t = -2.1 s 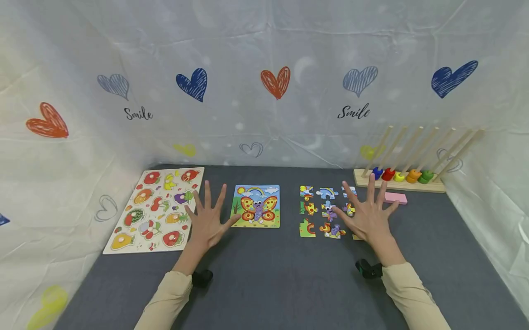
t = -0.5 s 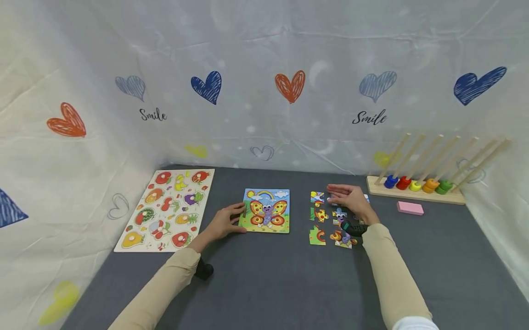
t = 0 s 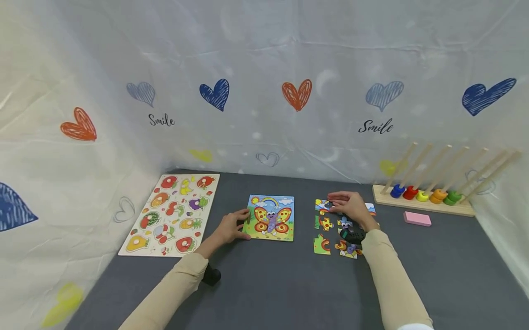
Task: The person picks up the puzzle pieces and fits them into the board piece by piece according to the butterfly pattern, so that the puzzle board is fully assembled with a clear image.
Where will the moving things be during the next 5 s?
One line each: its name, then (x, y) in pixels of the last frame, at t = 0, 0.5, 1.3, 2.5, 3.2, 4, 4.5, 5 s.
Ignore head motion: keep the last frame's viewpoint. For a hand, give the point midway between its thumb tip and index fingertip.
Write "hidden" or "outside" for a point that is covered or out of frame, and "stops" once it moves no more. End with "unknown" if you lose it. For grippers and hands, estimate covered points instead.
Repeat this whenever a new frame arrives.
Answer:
sun corner puzzle piece: (322, 205) (322, 204) (318, 201) (313, 201) (287, 202) (268, 204) (262, 203) (257, 200)
right hand: (327, 202) (326, 201) (320, 201) (317, 201) (291, 201) (271, 206) (265, 206) (258, 203)

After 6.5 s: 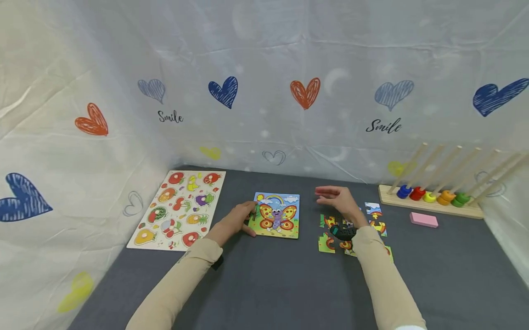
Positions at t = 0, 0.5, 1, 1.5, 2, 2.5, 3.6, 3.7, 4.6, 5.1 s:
rainbow puzzle piece: hidden (348, 207) (343, 205) (338, 203) (338, 200) (323, 202) (279, 198) (278, 199) (274, 199) (273, 199)
right hand: (316, 196) (353, 204) (347, 204) (341, 204) (342, 202) (328, 203) (287, 198) (286, 198) (277, 200) (276, 201)

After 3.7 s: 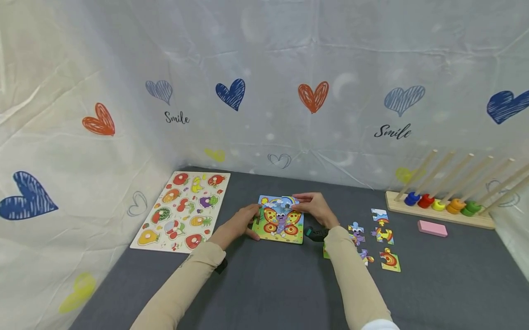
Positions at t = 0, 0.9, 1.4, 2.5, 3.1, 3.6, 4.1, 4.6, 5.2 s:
right hand: (290, 202) (282, 204) (281, 205) (283, 203) (299, 197) (338, 200) (380, 206) (382, 213) (383, 212)

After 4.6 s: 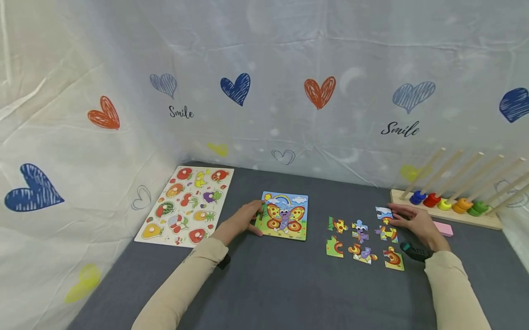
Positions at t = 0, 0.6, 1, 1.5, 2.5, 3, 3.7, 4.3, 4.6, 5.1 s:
cloud corner puzzle piece: (384, 214) (384, 210) (383, 211) (362, 208) (314, 203) (301, 202) stops
right hand: (387, 212) (387, 211) (388, 210) (367, 208) (317, 202) (301, 202) stops

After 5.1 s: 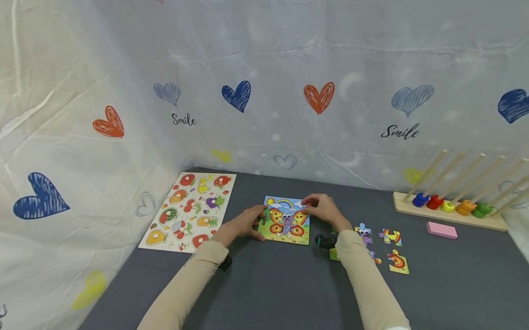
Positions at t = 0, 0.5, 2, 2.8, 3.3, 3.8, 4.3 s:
tree and wing puzzle piece: (340, 229) (340, 229) (332, 223) (330, 217) (320, 216) (290, 217) (272, 217)
right hand: (300, 207) (325, 200) (334, 222) (333, 218) (324, 218) (293, 218) (276, 219)

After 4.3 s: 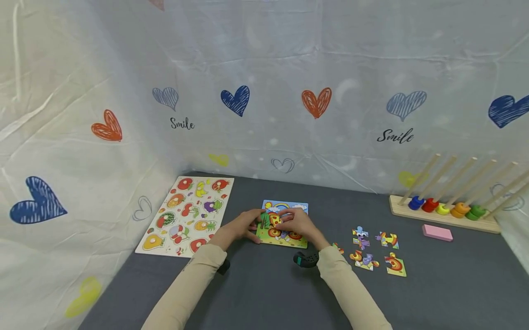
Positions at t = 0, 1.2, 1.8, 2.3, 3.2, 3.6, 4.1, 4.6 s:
right hand: (275, 222) (272, 221) (272, 222) (272, 222) (273, 221) (290, 216) (323, 218) (362, 227)

